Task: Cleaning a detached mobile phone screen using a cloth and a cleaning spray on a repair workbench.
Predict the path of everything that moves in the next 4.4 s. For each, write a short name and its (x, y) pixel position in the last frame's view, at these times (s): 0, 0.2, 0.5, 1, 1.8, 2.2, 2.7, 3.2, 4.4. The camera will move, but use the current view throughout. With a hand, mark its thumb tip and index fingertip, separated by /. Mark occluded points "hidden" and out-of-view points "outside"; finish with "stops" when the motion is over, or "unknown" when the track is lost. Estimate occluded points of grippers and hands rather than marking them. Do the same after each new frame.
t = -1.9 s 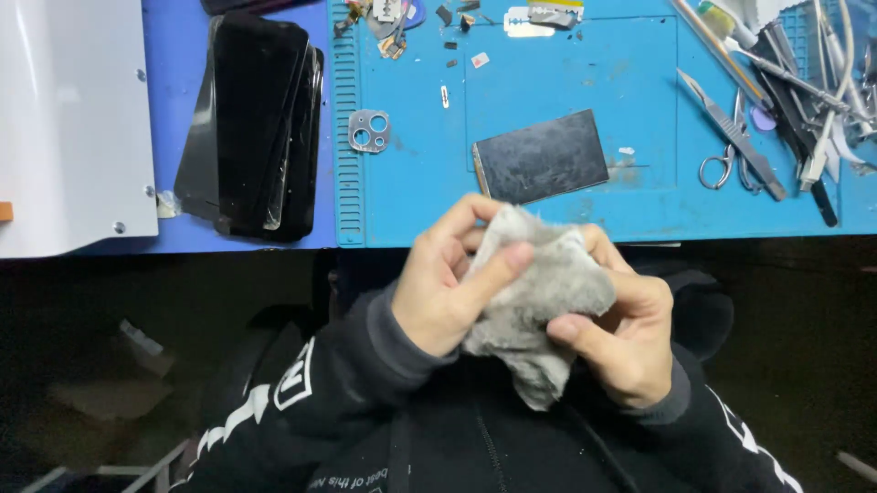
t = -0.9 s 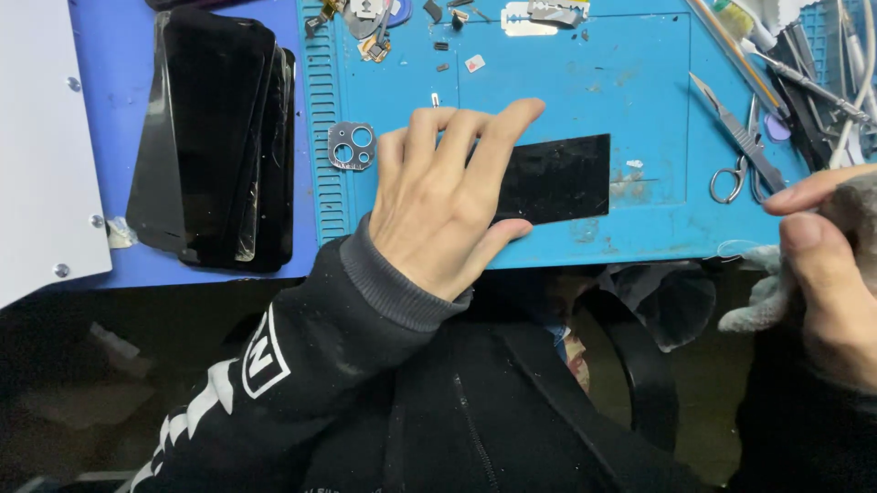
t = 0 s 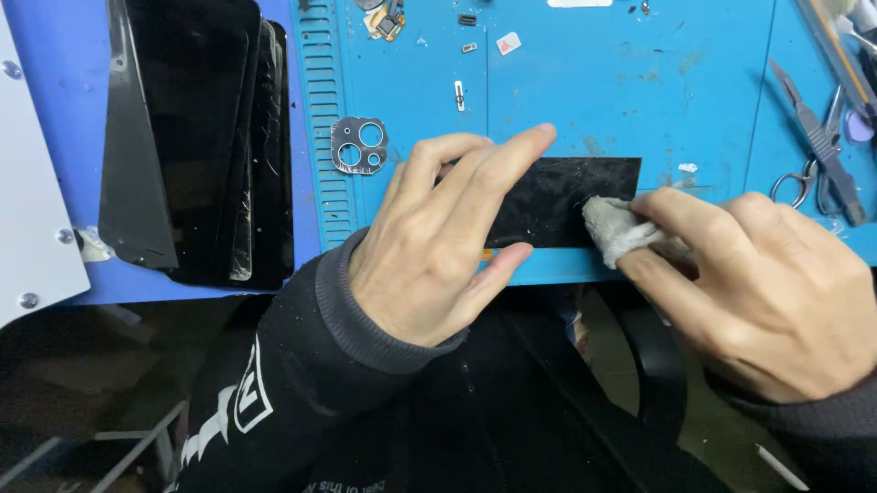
grey-white cleaning cloth: (623, 230) (616, 216) (615, 218) (638, 222) (649, 216) (644, 217) (652, 219) (648, 223) (640, 188)
left hand: (515, 259)/(540, 131) (515, 262)/(535, 125) (516, 263)/(527, 126) (517, 267)/(537, 123) (522, 262)/(545, 142) (523, 262)/(544, 142) (522, 261)/(543, 139) (525, 262)/(544, 140) (528, 268)/(550, 152)
right hand: (668, 277)/(628, 234) (648, 252)/(616, 214) (656, 245)/(621, 209) (670, 259)/(637, 220) (670, 250)/(640, 207) (671, 264)/(637, 222) (683, 271)/(640, 221) (675, 276)/(634, 224) (661, 255)/(629, 208)

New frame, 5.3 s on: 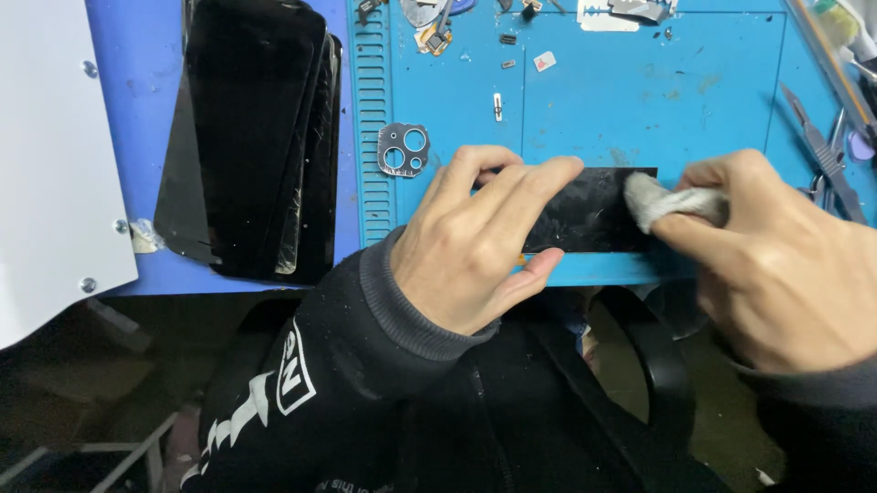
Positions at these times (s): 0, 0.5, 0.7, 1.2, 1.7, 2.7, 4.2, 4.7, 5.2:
grey-white cleaning cloth: (667, 203) (690, 211) (689, 225) (692, 223) (687, 213) (673, 215) (629, 199) (627, 197) (653, 204)
right hand: (718, 267)/(657, 217) (730, 266)/(662, 205) (739, 285)/(671, 217) (737, 287)/(671, 215) (722, 268)/(662, 208) (709, 259)/(648, 207) (688, 268)/(625, 209) (677, 258)/(625, 212) (705, 251)/(643, 207)

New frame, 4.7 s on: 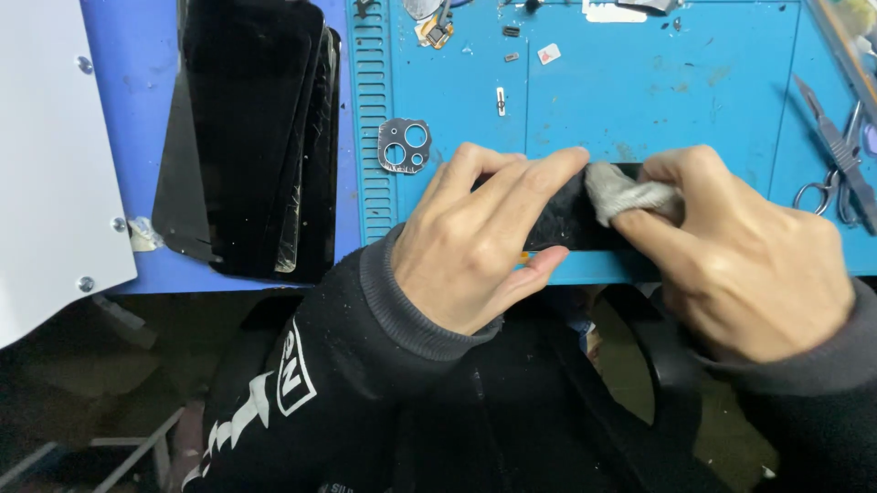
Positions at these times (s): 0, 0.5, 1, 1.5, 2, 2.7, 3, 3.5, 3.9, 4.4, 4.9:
grey-white cleaning cloth: (628, 194) (654, 201) (669, 213) (677, 212) (670, 220) (610, 200) (643, 209) (635, 198) (613, 189) (636, 192) (643, 186)
black phone screen with orange flex cable: (580, 212) (587, 207) (594, 210) (592, 213) (588, 211) (559, 216) (585, 201) (587, 216) (576, 222) (580, 214) (585, 210)
left hand: (547, 259)/(575, 155) (547, 261)/(571, 155) (549, 261)/(576, 154) (549, 263)/(575, 152) (543, 262)/(567, 151) (546, 267)/(565, 129) (542, 258)/(553, 135) (550, 271)/(545, 138) (547, 272)/(536, 140) stops
right hand: (678, 255)/(625, 209) (706, 249)/(644, 204) (721, 271)/(661, 212) (732, 276)/(656, 205) (704, 263)/(643, 212) (674, 247)/(603, 203) (691, 259)/(621, 203) (682, 239)/(626, 199) (671, 228)/(609, 192) (664, 230)/(600, 188) (674, 220)/(612, 182)

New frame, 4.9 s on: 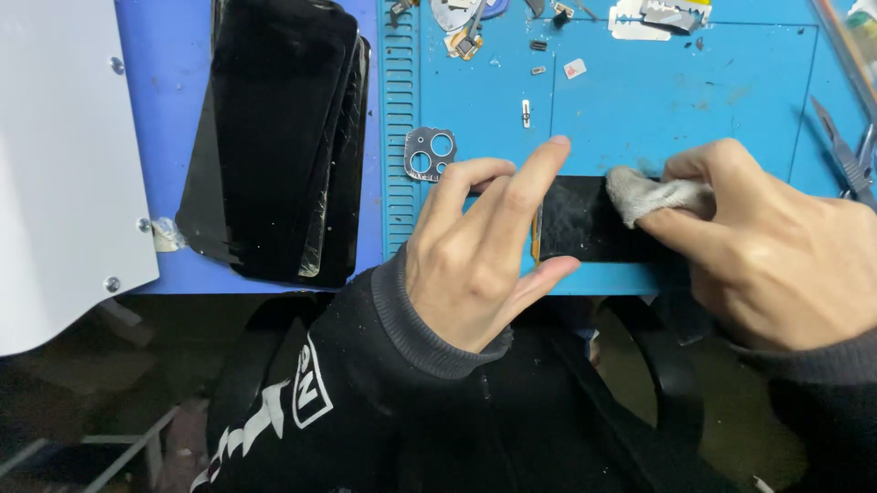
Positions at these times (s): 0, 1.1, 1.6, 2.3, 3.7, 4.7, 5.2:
grey-white cleaning cloth: (652, 196) (627, 201) (637, 196) (589, 197) (600, 217) (625, 219) (615, 227)
black phone screen with orange flex cable: (599, 219) (582, 227) (588, 224) (564, 242) (556, 237) (571, 225) (563, 239)
left hand: (553, 273)/(554, 147) (556, 276)/(558, 151) (553, 271)/(561, 142) (555, 274)/(561, 154) (558, 274)/(549, 125) stops
right hand: (682, 230)/(622, 191) (665, 248)/(602, 202) (675, 232)/(616, 195) (640, 238)/(592, 203) (637, 242)/(594, 215) (664, 248)/(609, 214) (664, 267)/(605, 225)

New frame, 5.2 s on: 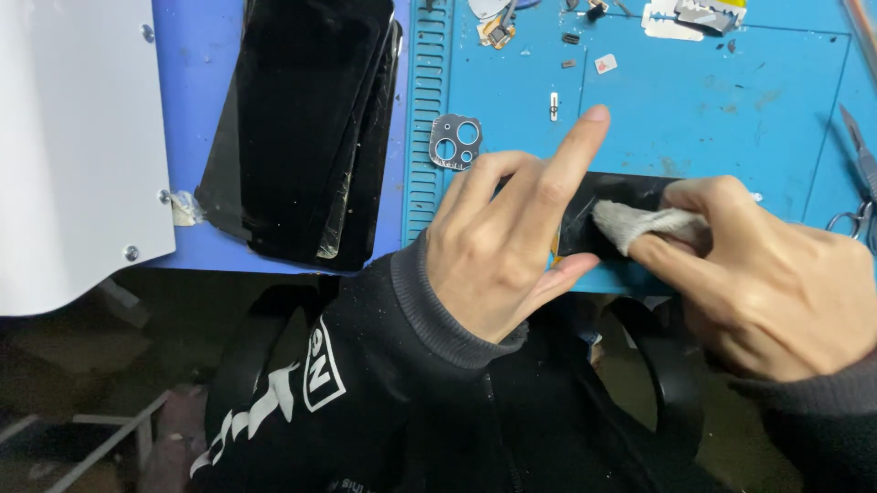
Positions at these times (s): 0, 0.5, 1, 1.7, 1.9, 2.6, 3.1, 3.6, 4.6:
grey-white cleaning cloth: (641, 225) (657, 223) (662, 219) (652, 205) (664, 210) (663, 211) (652, 201) (636, 198) (634, 207)
right hand: (689, 268)/(631, 222) (708, 280)/(631, 214) (703, 258)/(642, 206) (697, 256)/(628, 204) (707, 265)/(644, 203) (705, 270)/(641, 209) (690, 249)/(628, 197) (689, 249)/(626, 202) (690, 269)/(631, 210)

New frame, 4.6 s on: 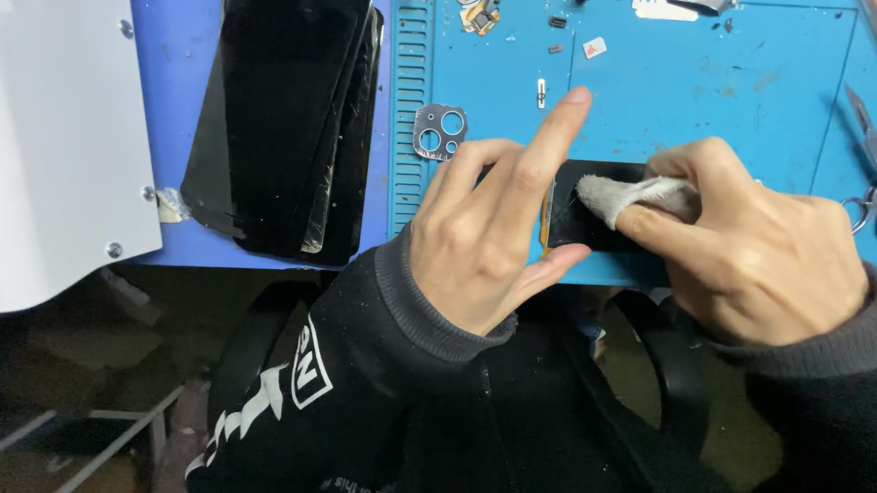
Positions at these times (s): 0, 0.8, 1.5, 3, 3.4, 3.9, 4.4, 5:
grey-white cleaning cloth: (632, 197) (665, 200) (706, 216) (686, 207) (681, 203) (681, 204) (696, 214) (710, 211)
black phone screen with orange flex cable: (592, 222) (620, 212) (637, 209) (627, 204) (622, 207) (621, 208) (626, 211) (637, 213)
left hand: (570, 266)/(574, 107) (577, 269)/(581, 113) (579, 265)/(584, 100) (577, 267)/(584, 111) (576, 266)/(586, 108) (574, 267)/(577, 112) (575, 266)/(575, 114) (572, 267)/(574, 127)
right hand: (691, 260)/(629, 201) (715, 258)/(646, 202) (747, 267)/(678, 208) (715, 274)/(674, 218) (723, 272)/(669, 209) (736, 285)/(678, 215) (737, 280)/(680, 222) (746, 272)/(691, 216)

